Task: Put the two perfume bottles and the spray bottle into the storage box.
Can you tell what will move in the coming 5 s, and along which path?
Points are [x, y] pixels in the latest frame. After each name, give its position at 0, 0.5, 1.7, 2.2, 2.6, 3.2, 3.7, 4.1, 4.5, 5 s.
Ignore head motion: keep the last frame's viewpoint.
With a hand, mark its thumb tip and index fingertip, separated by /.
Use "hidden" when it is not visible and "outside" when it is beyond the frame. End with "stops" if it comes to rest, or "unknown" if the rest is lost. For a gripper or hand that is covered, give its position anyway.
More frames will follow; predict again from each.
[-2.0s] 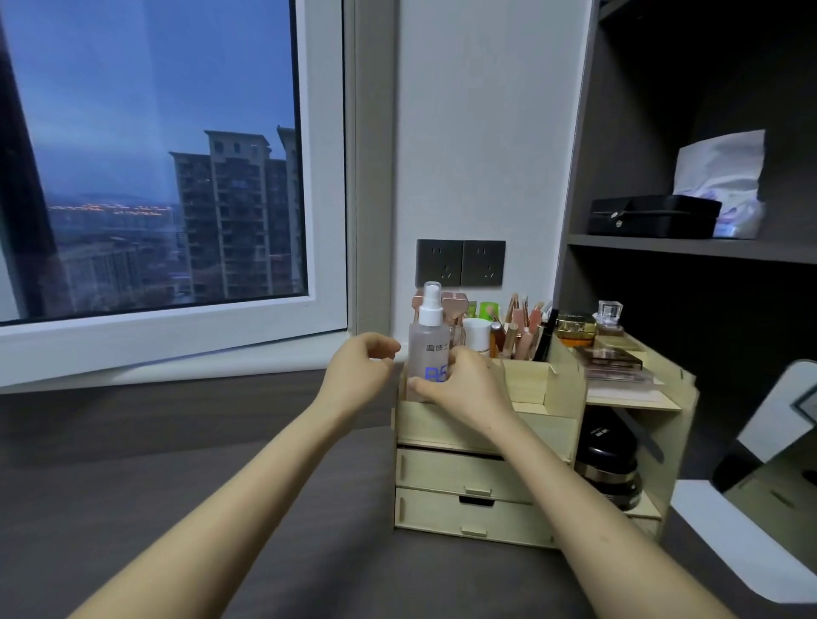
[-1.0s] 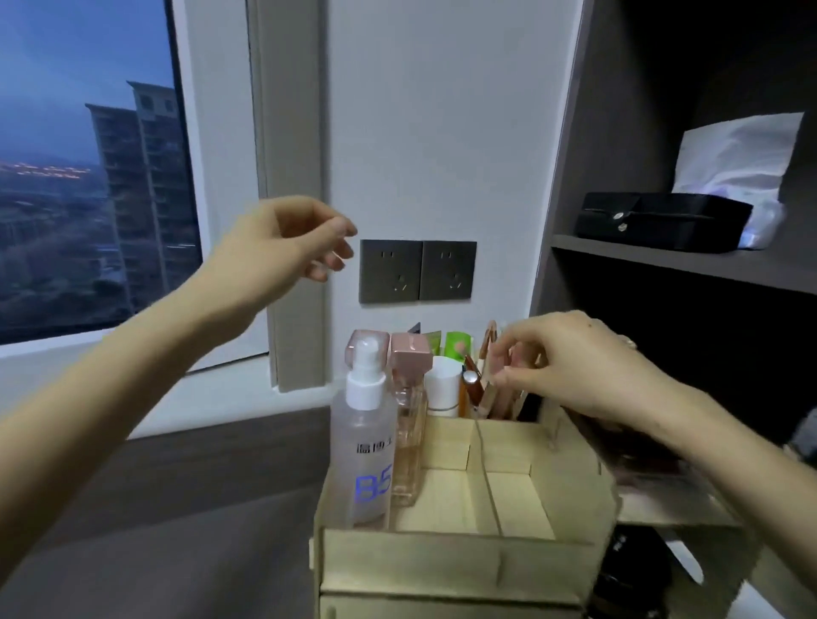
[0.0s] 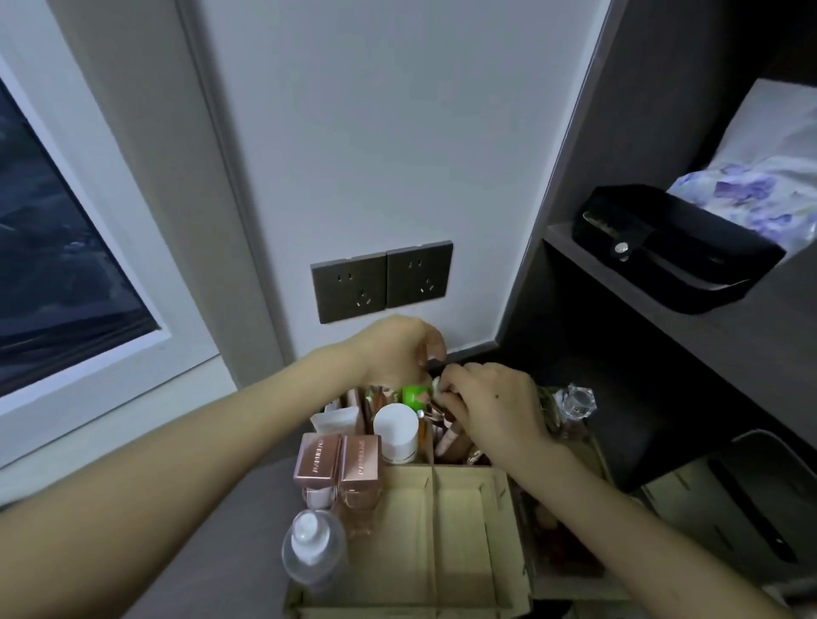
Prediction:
bunch of makeup pencils and brushes: [452, 428] [449, 419] [458, 420] [451, 431] [452, 432] [467, 402] [467, 401] [469, 400] [457, 421] [460, 419]
left hand: [426, 373]/[444, 353] [429, 425]/[438, 375] [455, 371]/[455, 366] [400, 327]/[432, 332] [401, 339]/[431, 345] [414, 361]/[432, 366] [412, 358]/[431, 363] [418, 363]/[434, 367] [423, 364]/[435, 364] [443, 377]/[447, 375]
right hand: [443, 414]/[452, 399] [448, 405]/[448, 383] [468, 405]/[475, 396] [413, 409]/[436, 399] [414, 397]/[436, 385] [431, 454]/[428, 420] [421, 456]/[424, 426] [425, 435]/[424, 428] [456, 346]/[455, 356] [454, 358]/[462, 358]

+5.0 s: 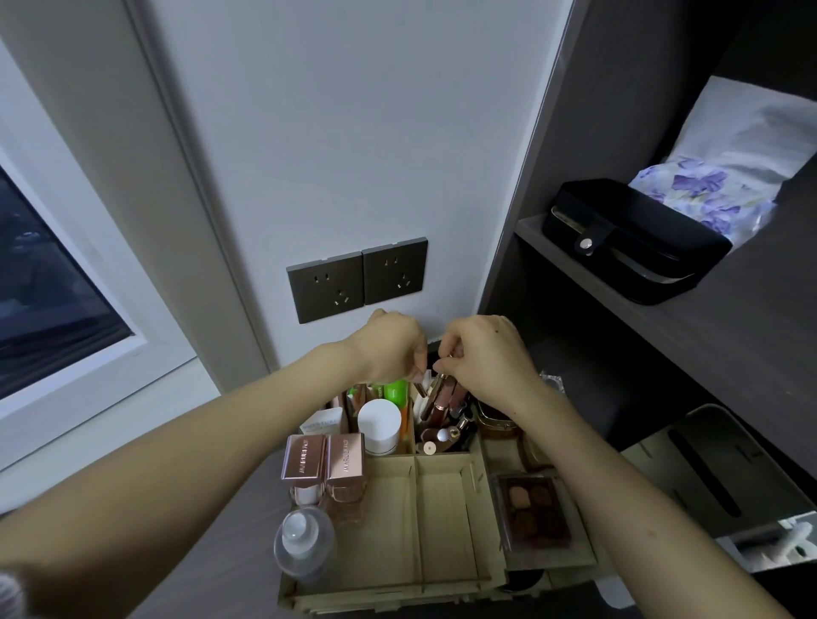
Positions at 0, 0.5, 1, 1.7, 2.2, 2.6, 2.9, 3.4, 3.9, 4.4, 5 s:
bunch of makeup pencils and brushes: [439, 411] [442, 410] [444, 410] [445, 403] [439, 413] [446, 409] [445, 409] [440, 415] [439, 453] stops
left hand: [422, 372]/[425, 369] [435, 342]/[440, 346] [439, 358]/[438, 362] [431, 359]/[429, 353] [435, 359]/[437, 354] [409, 348]/[411, 348] [371, 351]/[374, 355] [328, 380]/[331, 393] [265, 408]/[277, 437] [274, 490]/[282, 507] [295, 515]/[317, 528]
right hand: [432, 354]/[439, 354] [434, 368]/[439, 365] [445, 368]/[446, 366] [411, 464]/[421, 410] [427, 393]/[427, 382] [498, 392]/[498, 385] [442, 467]/[456, 458] [451, 456]/[460, 450] [566, 500]/[569, 503] [622, 528]/[615, 518] [583, 485]/[572, 494]

